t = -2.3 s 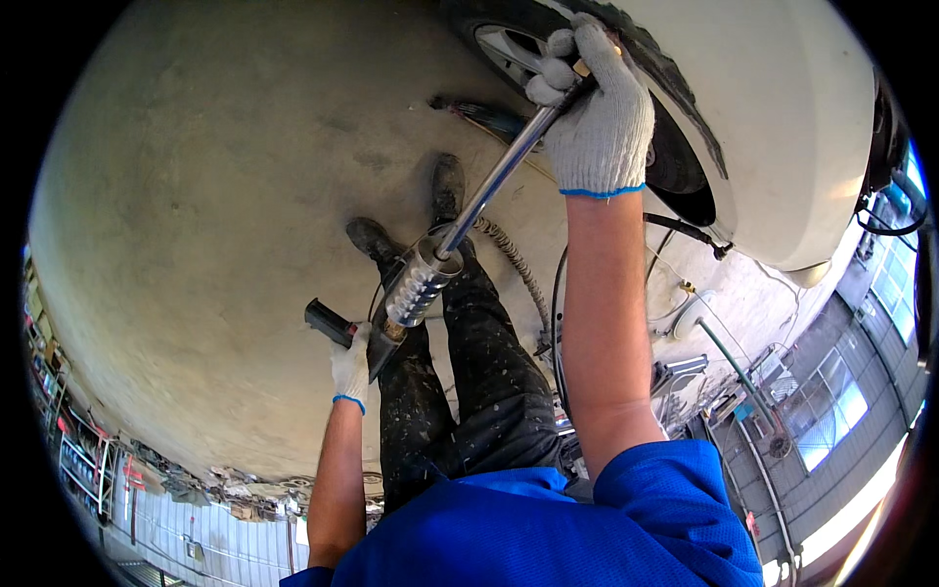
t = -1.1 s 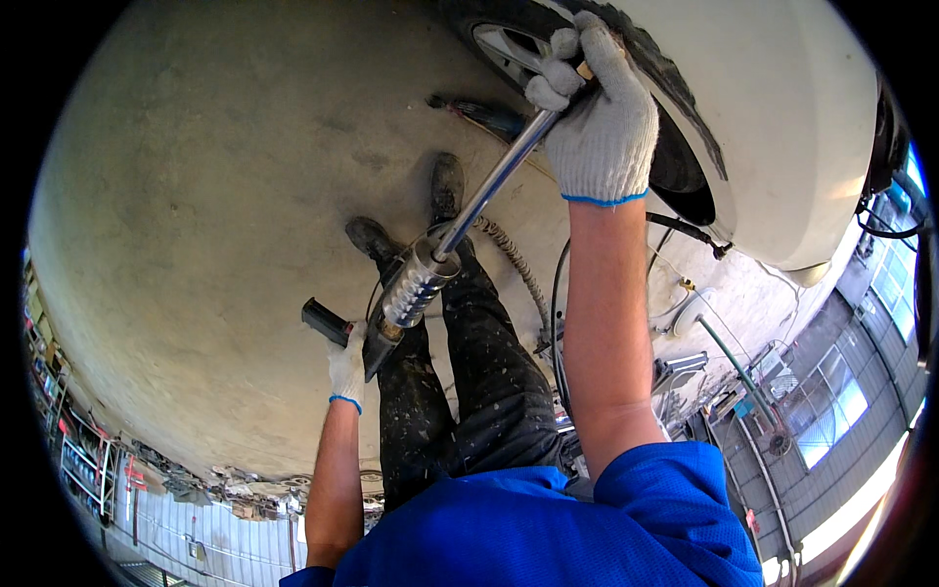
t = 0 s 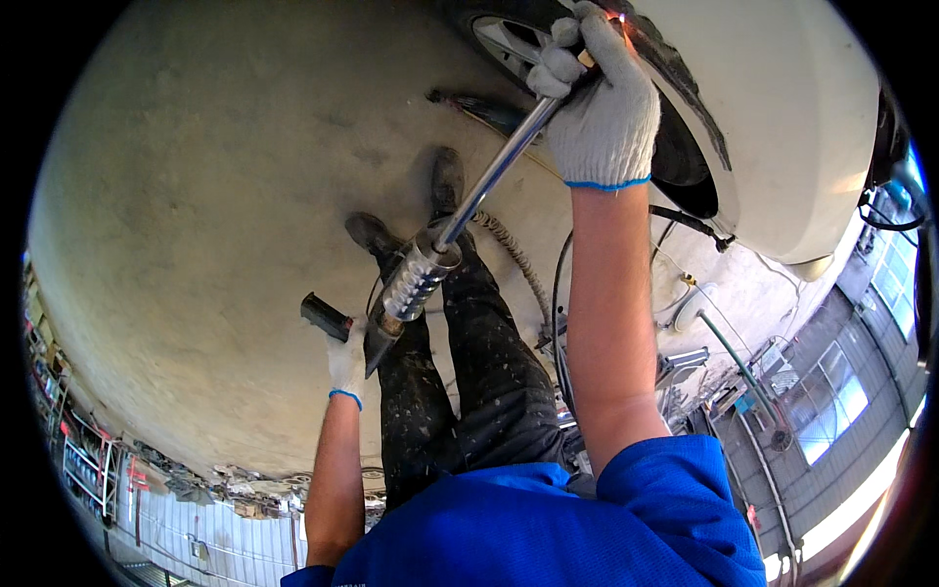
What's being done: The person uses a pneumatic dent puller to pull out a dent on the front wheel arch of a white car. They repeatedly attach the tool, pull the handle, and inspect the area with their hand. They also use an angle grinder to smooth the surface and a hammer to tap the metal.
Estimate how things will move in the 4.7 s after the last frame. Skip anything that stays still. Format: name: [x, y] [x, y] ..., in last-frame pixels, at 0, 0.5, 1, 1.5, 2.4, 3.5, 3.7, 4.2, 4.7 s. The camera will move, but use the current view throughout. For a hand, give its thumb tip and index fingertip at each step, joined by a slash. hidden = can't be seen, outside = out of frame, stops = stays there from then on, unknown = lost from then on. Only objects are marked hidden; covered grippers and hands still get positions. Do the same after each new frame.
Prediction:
slide hammer dent puller: [443, 242] [467, 216] [467, 220] [439, 237] [428, 223] [427, 147] stops
left hand: [358, 317]/[353, 318] [360, 316]/[355, 319] [362, 324]/[361, 323] [360, 315]/[352, 314] [332, 258]/[322, 256] [338, 140]/[325, 135] [375, 87]/[374, 53] [640, 47]/[683, 2] [599, 14]/[673, 34]
right hand: [590, 51]/[554, 41] [443, 158]/[435, 164] [455, 147]/[448, 154] [586, 11]/[562, 29] [566, 117]/[554, 126] [527, 133]/[528, 137] [525, 140]/[523, 141] stops

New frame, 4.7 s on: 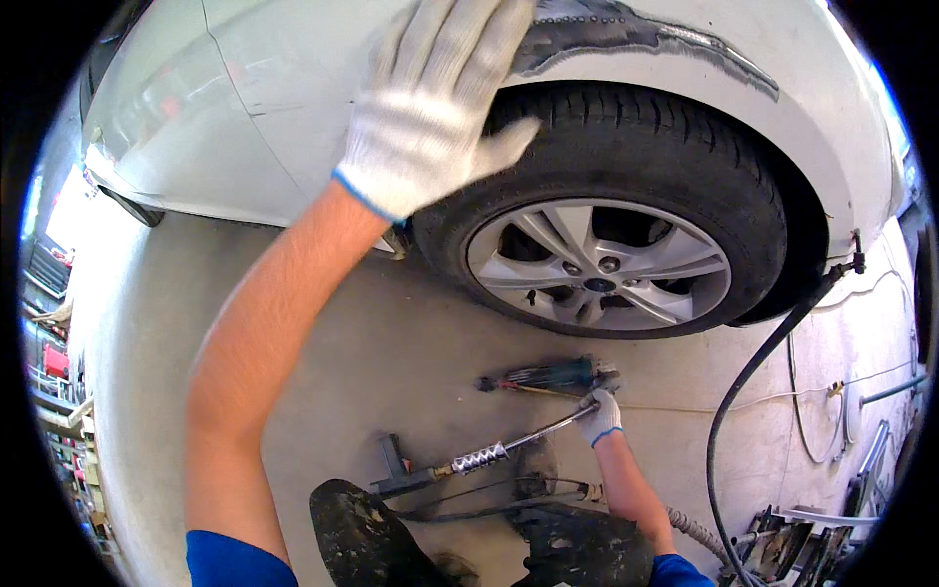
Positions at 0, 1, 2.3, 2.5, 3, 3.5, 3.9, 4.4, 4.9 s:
left hand: [513, 119]/[533, 6] [487, 96]/outside [523, 97]/outside [525, 106]/outside [529, 158]/[504, 65] [515, 135]/[398, 57] [526, 143]/[414, 61] [562, 166]/[492, 64] [559, 145]/[493, 48]

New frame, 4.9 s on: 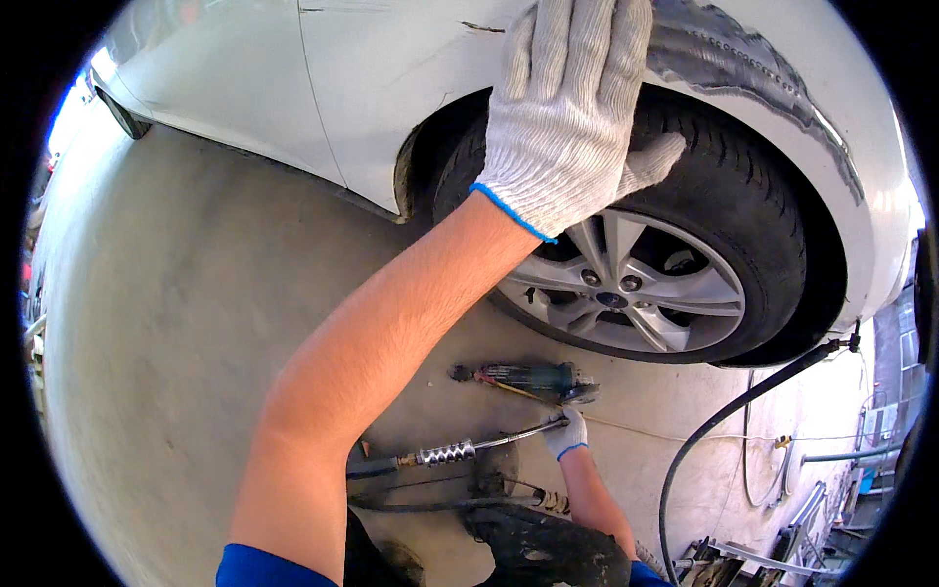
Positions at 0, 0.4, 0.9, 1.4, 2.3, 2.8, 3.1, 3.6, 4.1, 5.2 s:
slide hammer dent puller: [469, 448] [471, 449] [465, 448] [463, 448] [462, 444] [456, 411] outside [327, 576] [358, 529] [361, 496]
left hand: [646, 159]/[636, 41] [655, 169]/[647, 49] [643, 173]/[646, 49] [325, 412]/[296, 380] [370, 447]/[334, 439] [286, 406]/[274, 400] [199, 557]/[207, 537] outside outside outside
right hand: [567, 405]/[564, 410] [568, 408]/[567, 414] [565, 405]/[562, 412] [563, 408]/[561, 414] [571, 399]/[565, 404] [758, 277]/[741, 276] unknown

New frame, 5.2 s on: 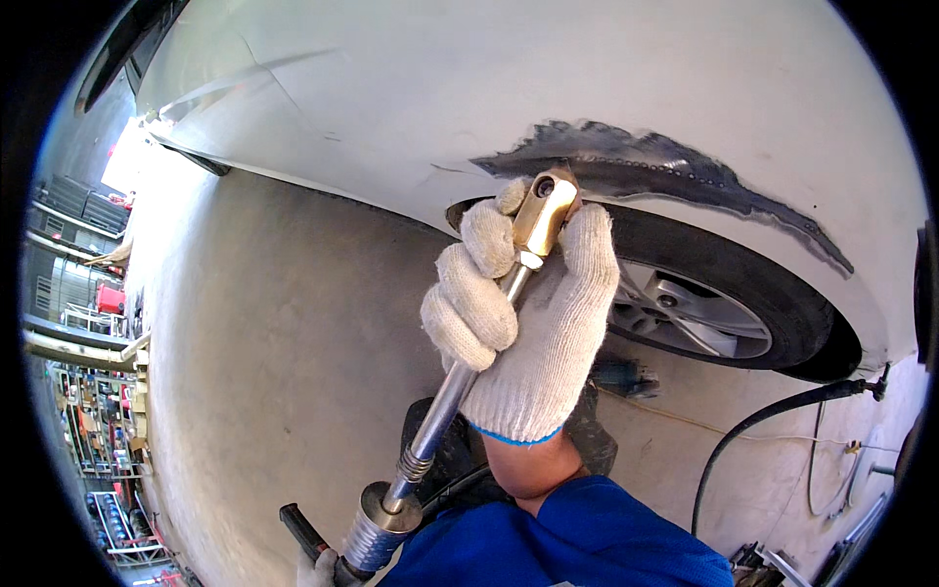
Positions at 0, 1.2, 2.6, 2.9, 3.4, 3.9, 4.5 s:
slide hammer dent puller: [411, 470] [414, 467] [412, 465] [414, 442] [409, 435] [422, 471] [409, 467]
left hand: [330, 547]/[339, 548] [335, 550]/[339, 543] [321, 540]/[341, 538] [320, 535]/[338, 532] [312, 536]/[342, 542] [320, 540]/[339, 540] [351, 551]/[362, 549]
right hand: [615, 212]/[520, 195] [620, 213]/[528, 207] [617, 215]/[524, 191] [359, 508]/[342, 474] [343, 507]/[342, 502] [351, 550]/[342, 543] [507, 227]/[467, 210]

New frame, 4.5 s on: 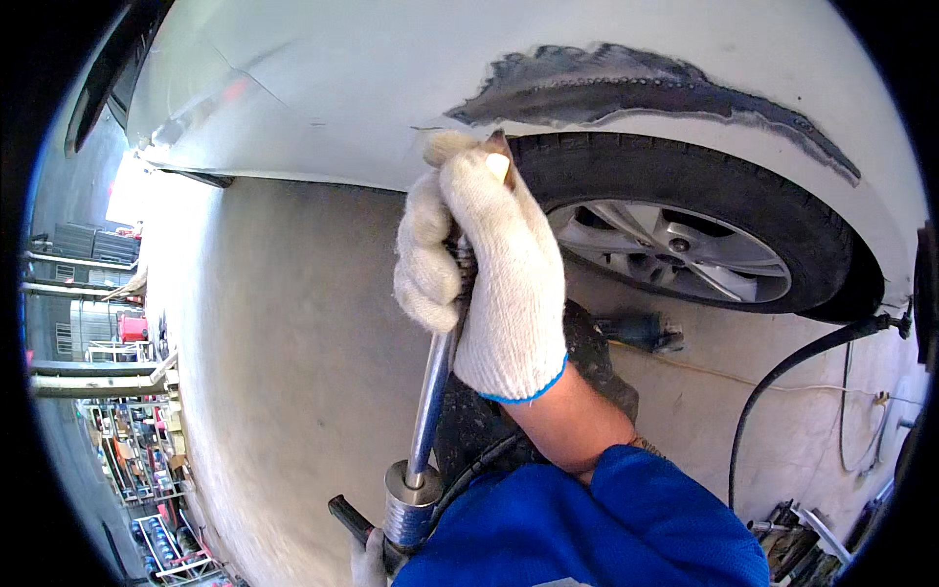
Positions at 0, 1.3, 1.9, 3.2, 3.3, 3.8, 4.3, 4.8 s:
slide hammer dent puller: [424, 436] [429, 420] [431, 421] [450, 374] [450, 374] [397, 410] [440, 426] [444, 409]
left hand: [383, 534]/[395, 531] [378, 525]/[381, 516] [378, 525]/[381, 516] [368, 517]/[396, 520] [366, 520]/[397, 523] [379, 527]/[385, 520] [384, 512]/[386, 506] [387, 507]/[392, 508]
right hand: [465, 159]/[427, 154] [516, 107]/[473, 150] [517, 122]/[469, 100] [378, 410]/[374, 393] [382, 305]/[379, 294] [314, 519]/[302, 505] [490, 150]/[467, 194] [501, 114]/[478, 164]

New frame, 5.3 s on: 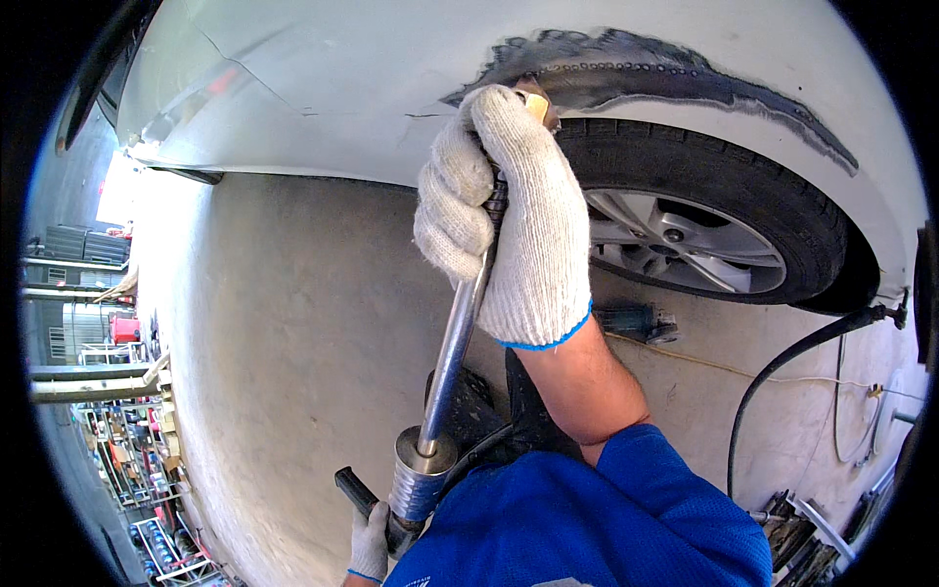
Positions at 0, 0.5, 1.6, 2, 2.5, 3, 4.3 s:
slide hammer dent puller: [439, 402] [438, 402] [456, 353] [399, 390] [437, 411] [436, 400] [430, 397]
left hand: [382, 503]/[384, 503] [382, 503]/[384, 503] [368, 501]/[384, 507] [379, 510]/[381, 502] [382, 502]/[381, 496] [385, 497]/[384, 495] [366, 491]/[382, 495]
right hand: [504, 95]/[478, 144] [503, 100]/[482, 138] [395, 274]/[388, 275] [339, 489]/[336, 477] [479, 109]/[467, 186] [476, 89]/[474, 151] [478, 79]/[466, 132]

